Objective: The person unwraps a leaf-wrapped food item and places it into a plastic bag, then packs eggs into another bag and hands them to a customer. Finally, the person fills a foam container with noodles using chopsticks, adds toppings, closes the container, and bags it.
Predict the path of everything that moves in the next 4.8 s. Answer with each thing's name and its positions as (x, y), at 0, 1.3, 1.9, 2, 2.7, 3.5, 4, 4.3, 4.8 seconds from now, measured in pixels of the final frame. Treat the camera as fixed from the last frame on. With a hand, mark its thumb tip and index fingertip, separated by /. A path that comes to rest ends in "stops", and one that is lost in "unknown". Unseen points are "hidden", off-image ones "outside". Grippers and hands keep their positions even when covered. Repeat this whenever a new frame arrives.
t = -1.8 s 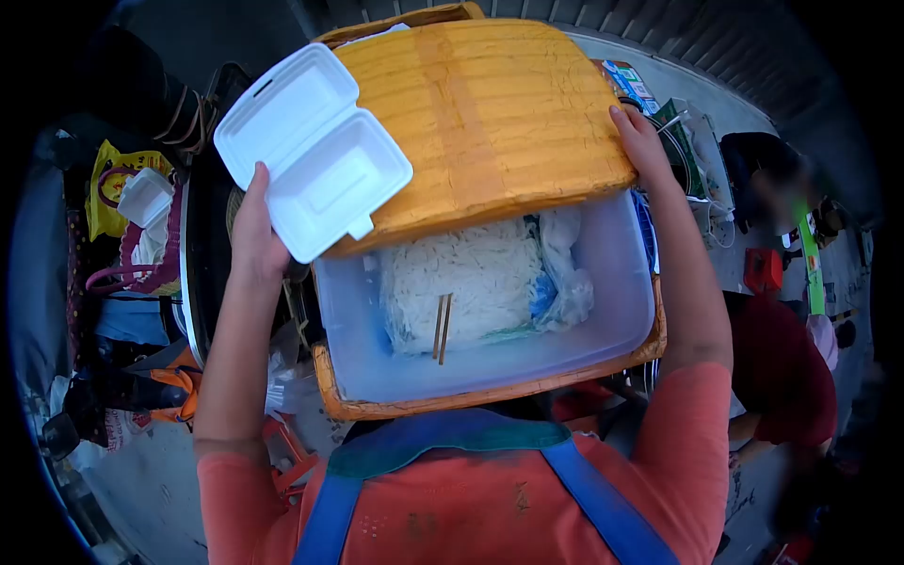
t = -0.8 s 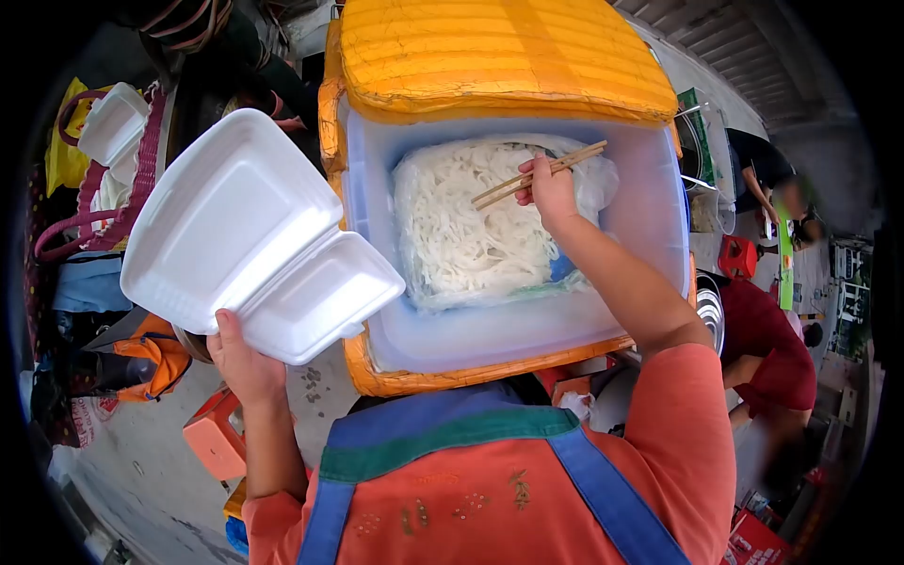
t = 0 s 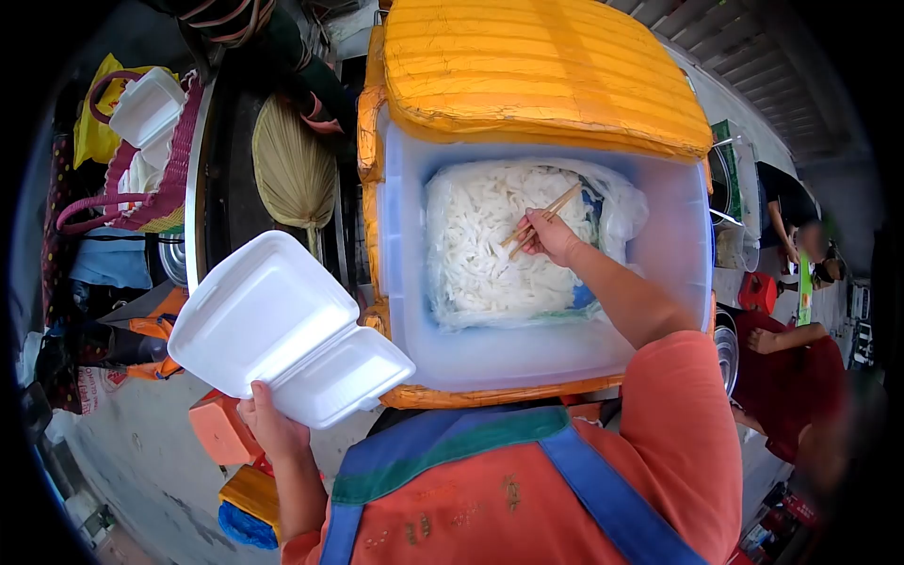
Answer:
white foam clamshell container: (290, 336) (464, 233) (477, 207) (473, 203) hidden hidden (363, 231) (411, 230) (491, 231)
pair of wooden chopsticks: (542, 219) (857, 348) (698, 257) (646, 253) (612, 229) (560, 210) (752, 246) hidden (841, 402)
portion of white rice noodles: (506, 240) (645, 340) (499, 257) (497, 248) hidden hidden (400, 280) (442, 283) (511, 287)
left hand: (253, 381)/(258, 362) (431, 263)/(473, 237) (387, 220)/(470, 196) (383, 217)/(469, 192) unknown

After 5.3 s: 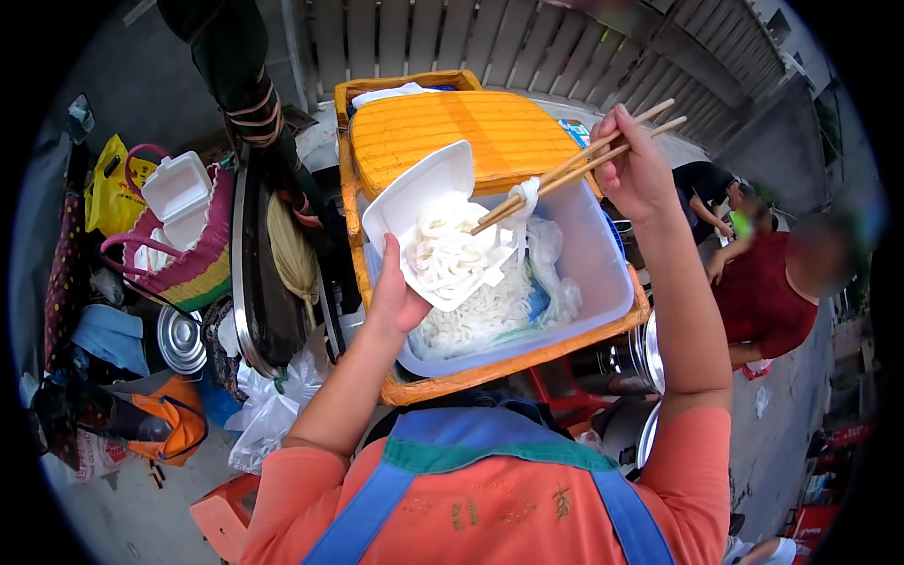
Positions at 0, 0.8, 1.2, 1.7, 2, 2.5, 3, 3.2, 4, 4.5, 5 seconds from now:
white foam clamshell container: (438, 226) (404, 253) (348, 257) (377, 202) (503, 203) (633, 250) (629, 234) (608, 213) (625, 129) stops
orange taped foam box lid: (466, 138) (466, 138) (476, 144) (519, 240) stops
pair of wooden chopsticks: (579, 165) (496, 296) (499, 278) hidden hidden hidden hidden hidden hidden hidden hidden
black ladle with steel handle: hidden hidden hidden hidden hidden hidden hidden hidden (632, 196) (652, 201) (659, 195)
portion of white rice noodles: (451, 251) hidden hidden hidden hidden hidden hidden (612, 217) (631, 148) (634, 145) (637, 141)
left hand: (389, 233)/(438, 224) (365, 266)/(367, 236) (310, 279)/(318, 242) (340, 216)/(351, 198) (501, 242)/(484, 210) (613, 285)/(614, 257) (619, 256)/(615, 234) (594, 209)/(601, 198) (619, 117)/(618, 130) unknown
right hand: (623, 111)/(610, 133) (488, 303)/(482, 297) (523, 167)/(521, 167) (611, 275)/(599, 271) (663, 352)/(650, 345) (759, 525)/(764, 547) (743, 476)/(751, 491) (737, 385)/(744, 377) (642, 193)/(641, 192) (660, 209)/(660, 204) (687, 197)/(679, 197)

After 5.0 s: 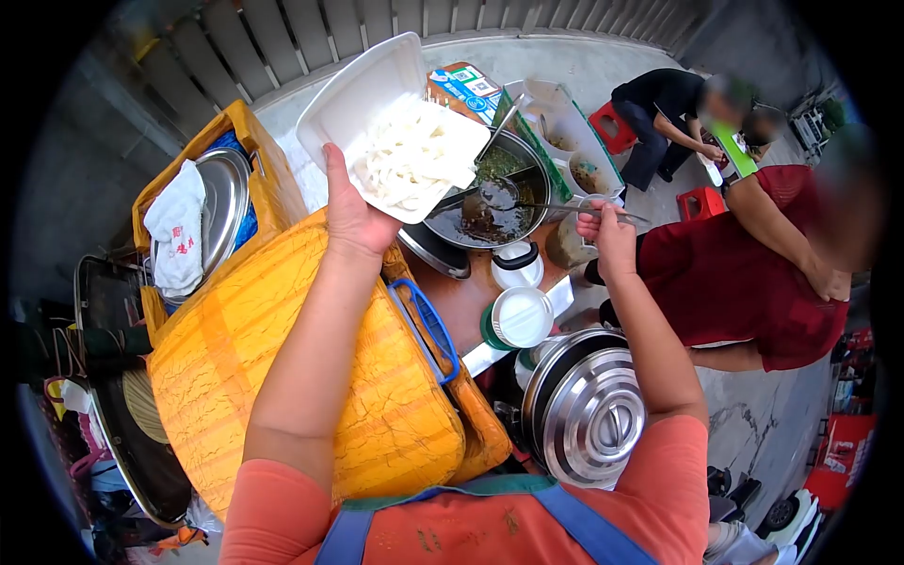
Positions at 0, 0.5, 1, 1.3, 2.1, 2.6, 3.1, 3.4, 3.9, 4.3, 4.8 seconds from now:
white foam clamshell container: (393, 130) (393, 140) (390, 141) (384, 144) (378, 138) (374, 135) (366, 137) (357, 143) (372, 138) (384, 127) (375, 126)
black ladle with steel handle: (544, 210) (595, 103) (529, 106) (540, 104) (533, 122) (521, 226) (578, 121) (521, 135) (577, 136) (591, 208) (500, 171)
portion of white rice noodles: (417, 153) (411, 165) (406, 163) (405, 165) (401, 159) (399, 155) (391, 152) (377, 164) (394, 159) (408, 149) (400, 147)
right hand: (608, 201)/(593, 202) (701, 88)/(675, 87) (650, 81)/(621, 84) (663, 84)/(632, 86) (622, 198)/(604, 180) (548, 224)/(542, 223) (699, 129)/(669, 124) (661, 120)/(626, 117) (689, 214)/(667, 188) (636, 222)/(624, 217) (515, 168)/(510, 168)

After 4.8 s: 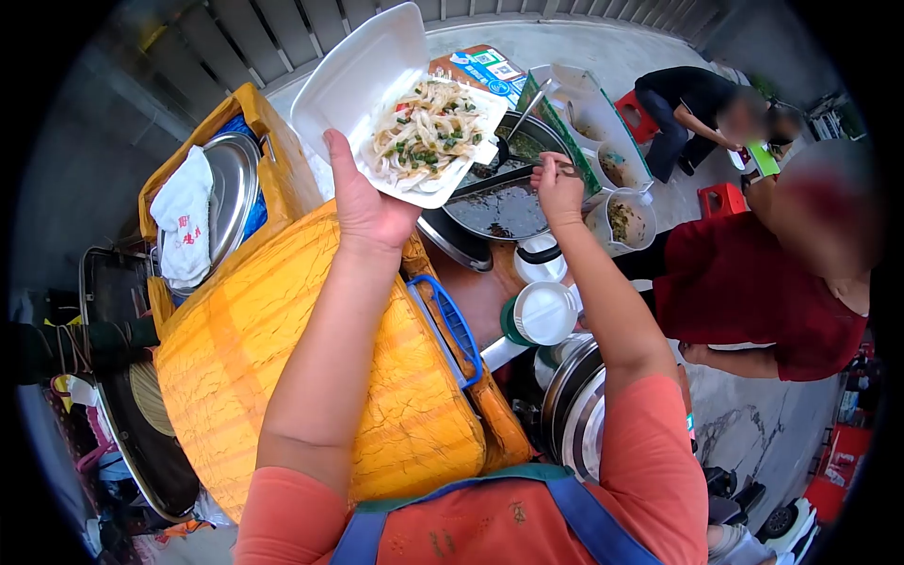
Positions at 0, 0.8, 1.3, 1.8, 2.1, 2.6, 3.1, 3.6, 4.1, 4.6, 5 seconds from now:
white foam clamshell container: (397, 107) (412, 107) (422, 107) (421, 106) (421, 105) (420, 104) (437, 121) (446, 125) (440, 112) (435, 108) (444, 115)
black ladle with steel handle: (530, 160) (548, 105) (676, 247) (646, 234) (664, 237) (704, 257) (672, 139) (621, 134) (658, 241) (689, 242) (725, 212)
portion of white rice noodles: (425, 131) (444, 135) (455, 138) (461, 137) (464, 137) (470, 136) (465, 161) (462, 159) (480, 149) (482, 143) (472, 150)
right hand: (547, 156)/(540, 156) (673, 167)/(653, 146) (686, 262)/(686, 254) (640, 236)/(643, 234) (673, 240)/(668, 237) (738, 276)/(727, 269) (776, 234)/(753, 202) (713, 276)/(708, 241) (666, 254)/(665, 249) (717, 242)/(706, 241) (786, 261)/(769, 248)

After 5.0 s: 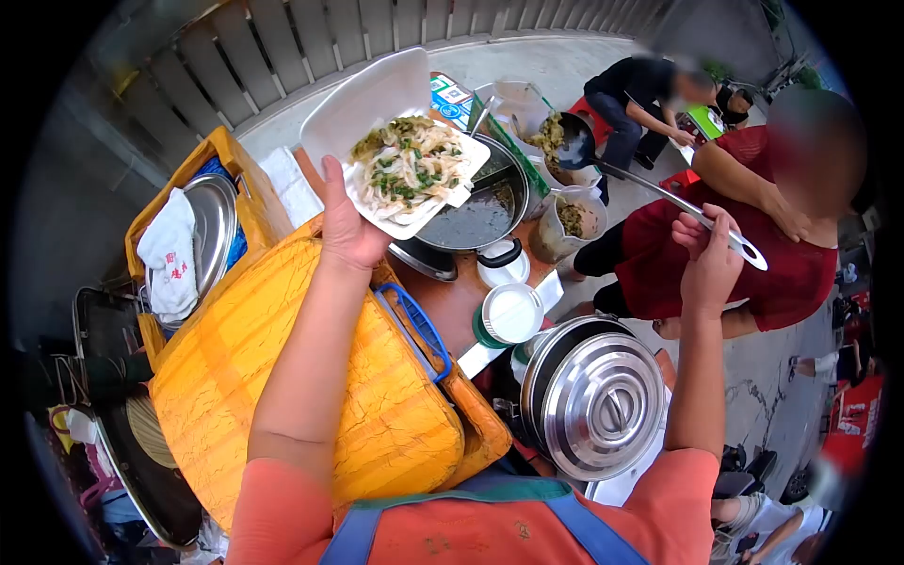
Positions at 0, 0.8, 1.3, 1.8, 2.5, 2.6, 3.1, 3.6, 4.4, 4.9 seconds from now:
white foam clamshell container: (393, 144) (386, 142) (408, 250) (254, 510) (238, 497) (247, 505) (232, 491) stops
black ladle with steel handle: (643, 184) (491, 239) hidden hidden hidden hidden hidden hidden hidden hidden
portion of white rice noodles: (411, 169) (403, 163) (407, 313) hidden hidden hidden hidden hidden hidden hidden
left hand: (321, 155)/(380, 138) (311, 151)/(373, 123) (268, 302)/(310, 241) (176, 555)/(196, 525) outside/(226, 553) outside/(228, 554) outside unknown
right hand: (717, 215)/(698, 208) (536, 238)/(529, 228) (442, 194)/(437, 175) outside/(203, 521) (225, 562)/(199, 517) (227, 564)/(200, 519) unknown

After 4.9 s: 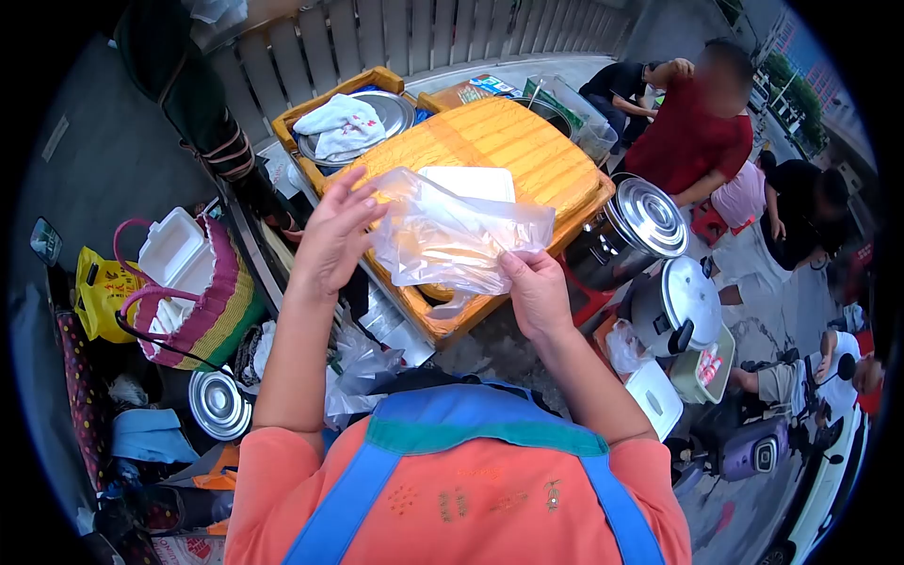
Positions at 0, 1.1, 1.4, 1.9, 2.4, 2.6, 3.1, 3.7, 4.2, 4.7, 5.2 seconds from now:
white foam clamshell container: (466, 191) (466, 191) (466, 191) (466, 191) (455, 186) (430, 211) (400, 280) (425, 227) (481, 171) (492, 161) (492, 161)
clear plastic bag: (455, 240) (468, 311) (479, 293) (405, 237) (350, 264) (339, 265) (315, 255) (473, 182) (534, 154) (476, 168) (494, 150)
left hand: (391, 200)/(387, 173) (424, 296)/(429, 286) (360, 268)/(375, 267) (341, 270)/(354, 241) (304, 268)/(327, 261) (311, 259)/(334, 248) (320, 282)/(323, 242) (394, 213)/(390, 192) (468, 168)/(450, 151) (432, 136)/(429, 136) (475, 110)/(454, 104)
right hand: (503, 255)/(501, 250) (506, 379)/(504, 370) (559, 283)/(532, 289) (518, 189)/(512, 201) (471, 164)/(466, 171) (446, 170)/(440, 180) (441, 221)/(429, 228) (510, 158)/(491, 141) (562, 162)/(560, 147) (594, 137)/(591, 141) (536, 162)/(532, 161)

